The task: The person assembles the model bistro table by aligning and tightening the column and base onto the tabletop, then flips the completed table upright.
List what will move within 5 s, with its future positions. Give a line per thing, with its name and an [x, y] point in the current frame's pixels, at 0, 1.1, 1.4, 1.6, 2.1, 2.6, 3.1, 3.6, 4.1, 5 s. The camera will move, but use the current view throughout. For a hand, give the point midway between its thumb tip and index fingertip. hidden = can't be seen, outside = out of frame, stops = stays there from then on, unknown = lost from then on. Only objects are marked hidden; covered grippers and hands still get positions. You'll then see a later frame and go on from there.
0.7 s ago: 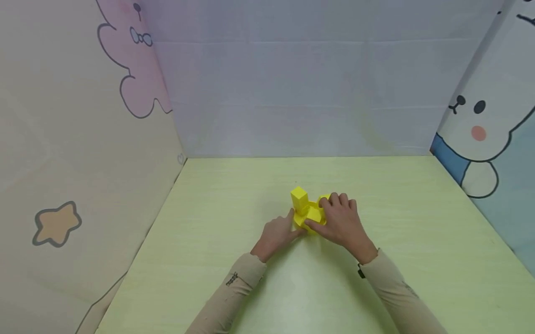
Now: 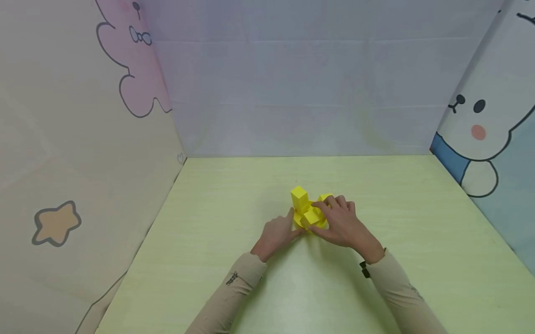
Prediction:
yellow square table leg: [310, 218] [307, 218] [308, 218] [307, 218] [308, 219] [307, 220] [308, 220] [307, 220] [307, 217] [310, 187]
right hand: [311, 218] [310, 222] [310, 221] [310, 220] [337, 216] [323, 222] [321, 224] [321, 228] [324, 231] [333, 215]

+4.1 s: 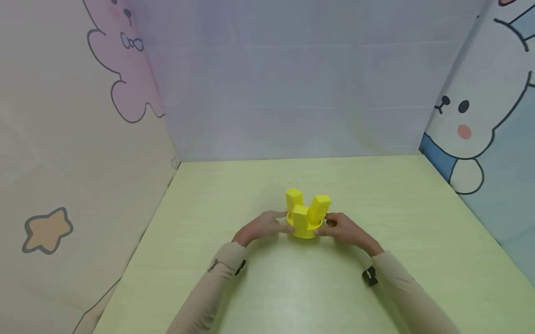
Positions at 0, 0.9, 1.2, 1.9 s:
yellow square table leg: [300, 218] [302, 188] [304, 190] hidden
right hand: [317, 232] [326, 215] stops

